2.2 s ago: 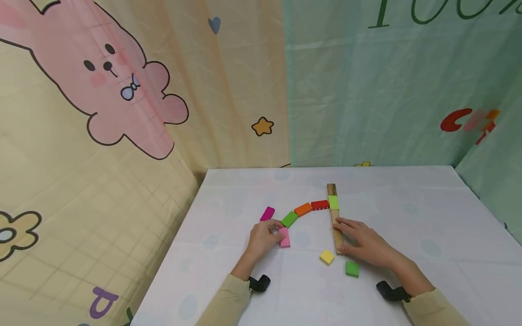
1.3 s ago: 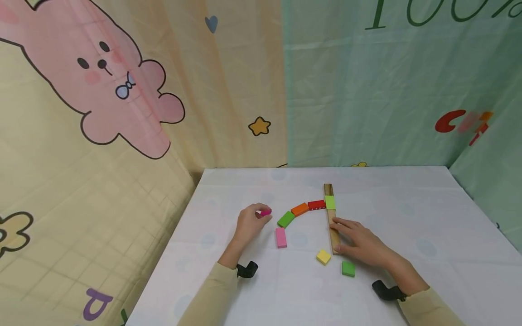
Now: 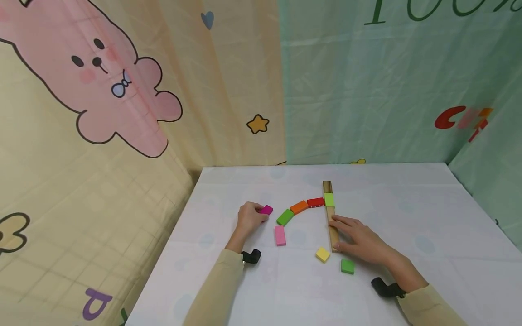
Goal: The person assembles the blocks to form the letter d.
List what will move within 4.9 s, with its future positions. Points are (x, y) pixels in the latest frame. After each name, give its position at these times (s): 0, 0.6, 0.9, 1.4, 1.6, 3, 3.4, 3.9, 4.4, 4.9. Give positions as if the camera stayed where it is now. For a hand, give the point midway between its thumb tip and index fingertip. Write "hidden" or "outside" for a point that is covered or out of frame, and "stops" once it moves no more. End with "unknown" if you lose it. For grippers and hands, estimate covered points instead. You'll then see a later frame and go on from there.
magenta rectangular block: (266, 210) (268, 209) (272, 208) (282, 209) (287, 214) (299, 244) (298, 247) stops
left hand: (264, 213) (266, 212) (270, 209) (281, 207) (286, 211) (301, 241) (300, 244) stops

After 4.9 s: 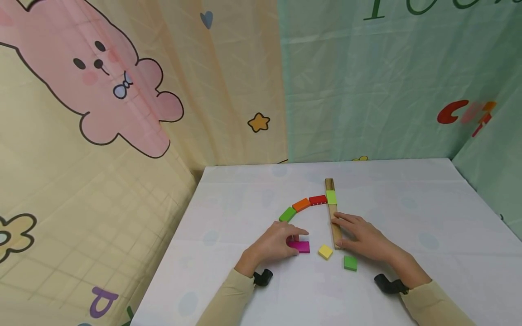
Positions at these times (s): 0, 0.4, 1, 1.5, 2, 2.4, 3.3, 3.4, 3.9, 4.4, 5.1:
left hand: (303, 245) (304, 245) (296, 241) (294, 247) (298, 247) (300, 251) (303, 248) (302, 245) (287, 225) (286, 225) (293, 227)

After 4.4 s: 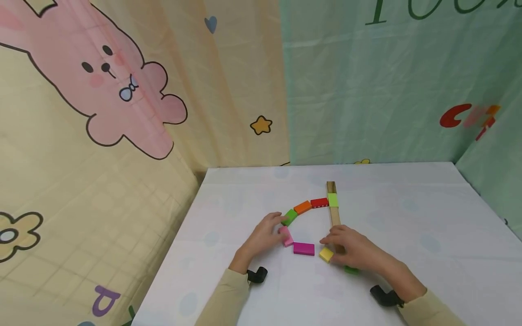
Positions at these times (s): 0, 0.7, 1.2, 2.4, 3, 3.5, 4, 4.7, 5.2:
right hand: (323, 255) (324, 260) (324, 259) (320, 253) (319, 254) (317, 254) (320, 248) (342, 258) (346, 270)

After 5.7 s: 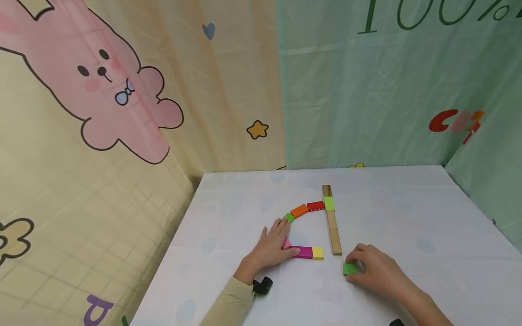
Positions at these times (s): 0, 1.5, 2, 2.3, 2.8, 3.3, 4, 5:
green square block: (350, 268) (348, 258) (338, 250) (335, 248) (329, 248) stops
right hand: (347, 277) (342, 264) (333, 256) (330, 254) (326, 253) stops

